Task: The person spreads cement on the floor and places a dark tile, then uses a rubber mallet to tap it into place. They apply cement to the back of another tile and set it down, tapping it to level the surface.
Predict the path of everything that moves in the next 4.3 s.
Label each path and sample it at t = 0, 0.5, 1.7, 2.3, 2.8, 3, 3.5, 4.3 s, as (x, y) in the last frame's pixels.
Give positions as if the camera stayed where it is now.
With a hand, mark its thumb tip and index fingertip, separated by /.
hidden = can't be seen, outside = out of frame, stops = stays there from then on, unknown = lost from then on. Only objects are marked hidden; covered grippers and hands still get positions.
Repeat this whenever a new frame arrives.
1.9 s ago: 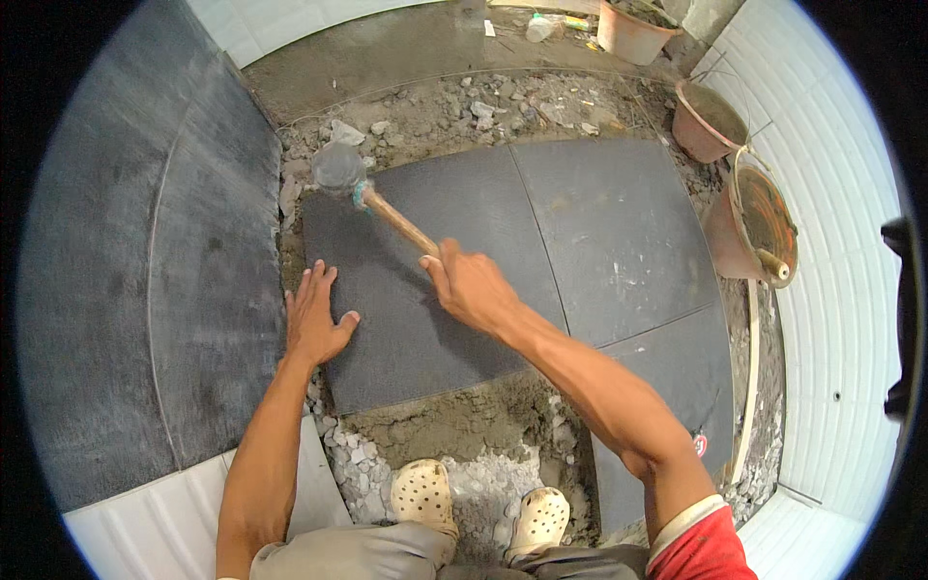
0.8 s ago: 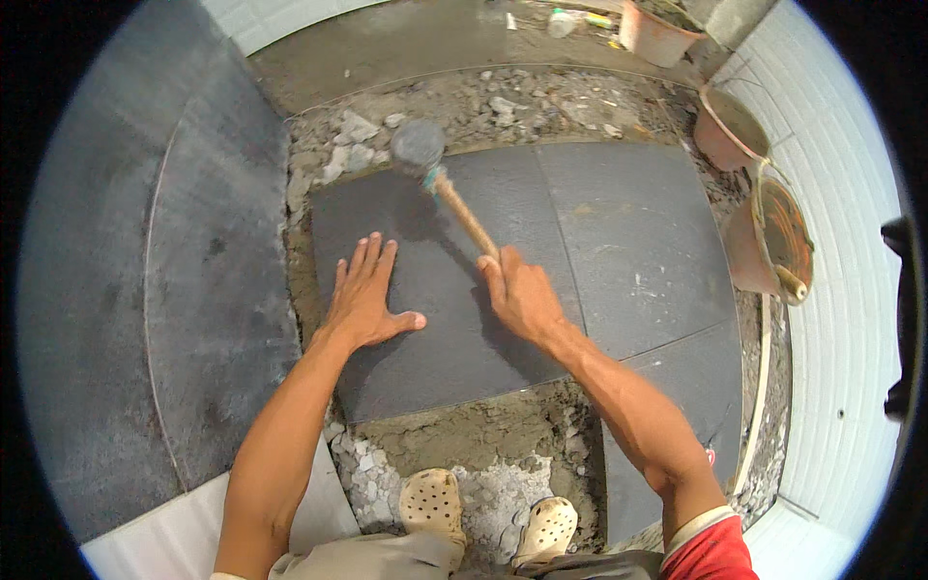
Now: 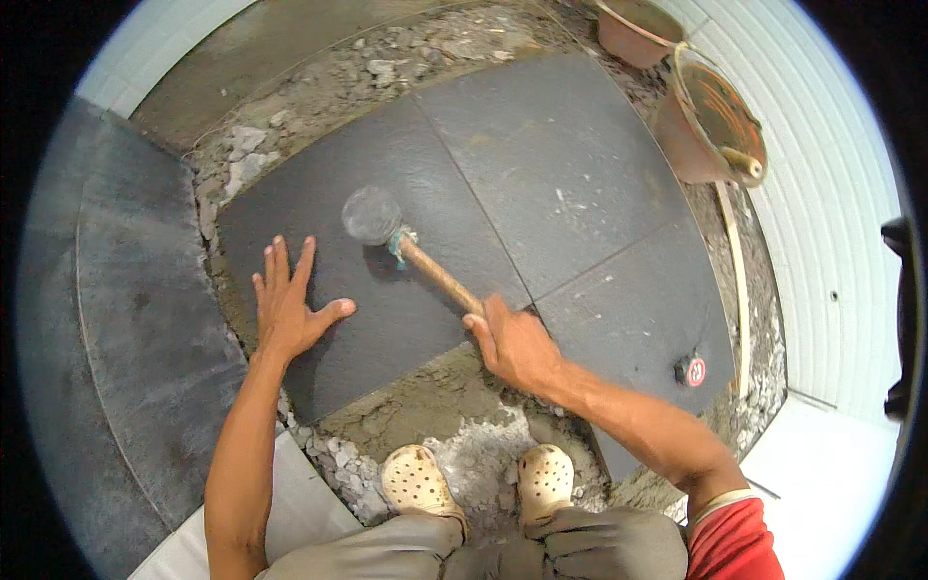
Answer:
rubber mallet with wooden handle: (409, 248) (428, 311) (440, 312) (393, 368) (375, 368) (405, 358) (409, 350) (442, 324)
left hand: (352, 309)/(306, 242) (354, 361)/(313, 267) (325, 362)/(315, 270) (312, 344)/(319, 270) (317, 348)/(322, 271) (320, 354)/(319, 268) (317, 359)/(314, 270) (372, 366)/(347, 267)
right hand: (469, 320)/(491, 318) (491, 381)/(511, 377) (488, 372)/(501, 365) (448, 395)/(469, 384) (447, 396)/(467, 384) (457, 394)/(477, 382) (466, 390)/(486, 381) (494, 376)/(514, 374)

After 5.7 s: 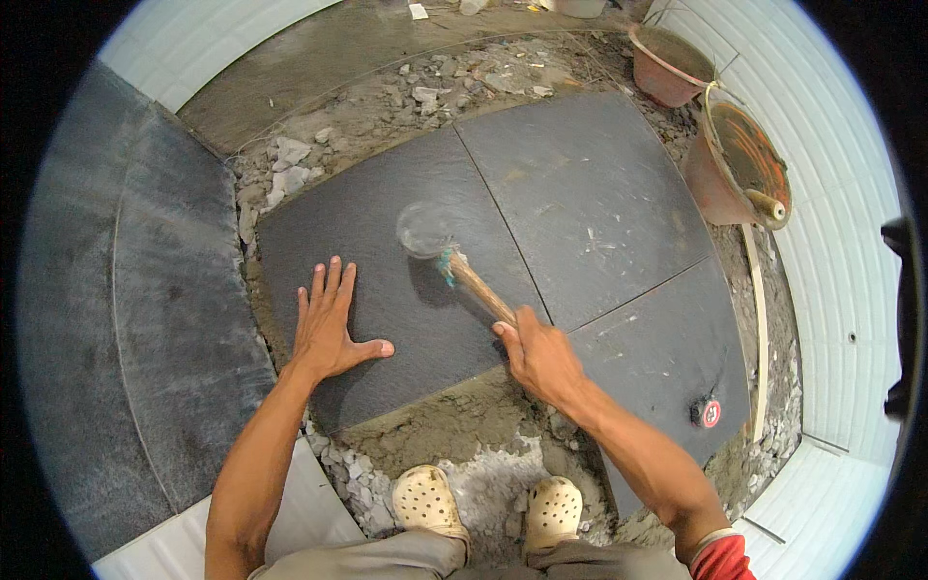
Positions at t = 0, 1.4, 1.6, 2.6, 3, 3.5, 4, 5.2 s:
rubber mallet with wooden handle: (458, 267) (465, 300) (463, 297) (493, 328) (583, 391) (641, 385) (695, 414) (659, 489)
right hand: (499, 326)/(520, 329) (488, 366)/(495, 380) (489, 369)/(498, 382) (526, 398)/(535, 409) (581, 442)/(587, 439) (627, 432)/(623, 442) (671, 459)/(662, 466) (640, 530)/(644, 538)

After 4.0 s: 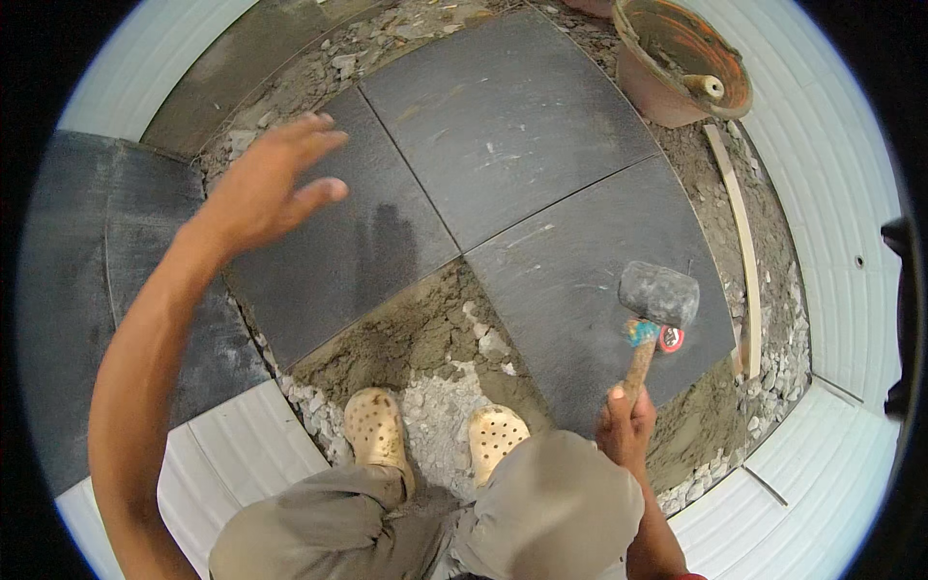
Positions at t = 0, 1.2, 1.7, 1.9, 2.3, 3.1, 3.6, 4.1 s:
rubber mallet with wooden handle: (647, 335) (627, 426) (607, 434) (601, 429) (591, 420) (589, 406) (509, 450) (535, 466)
left hand: (333, 194)/(335, 144) (479, 311)/(468, 267) (510, 324)/(508, 253) (509, 329)/(512, 262) (506, 322)/(506, 237) (505, 333)/(502, 235) (513, 331)/(510, 236) unknown
right hand: (617, 388)/(612, 397) (602, 473)/(611, 482) (583, 476)/(598, 482) (577, 474)/(592, 480) (570, 467)/(588, 467) (570, 457)/(588, 455) (540, 492)/(554, 479) (552, 512)/(566, 501)

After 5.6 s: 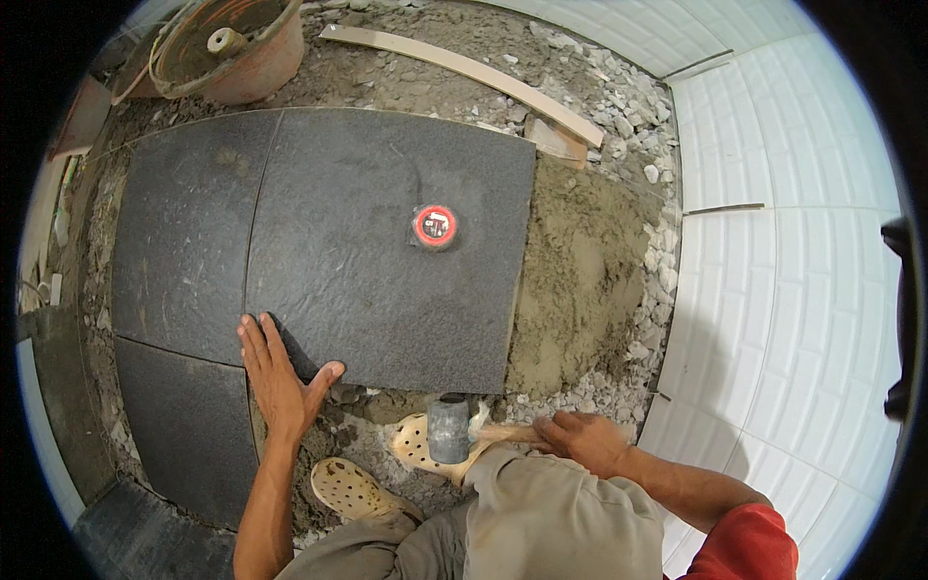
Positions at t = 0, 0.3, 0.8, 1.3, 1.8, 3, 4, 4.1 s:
rubber mallet with wooden handle: (483, 432) (477, 443) (476, 437) (477, 432) (671, 287) (682, 281) stops
right hand: (541, 457)/(539, 430) (540, 458)/(536, 429) (540, 456)/(535, 429) (537, 451)/(539, 425) (676, 320)/(667, 338) (703, 305)/(693, 323) (694, 290)/(693, 317) (695, 290)/(694, 317)

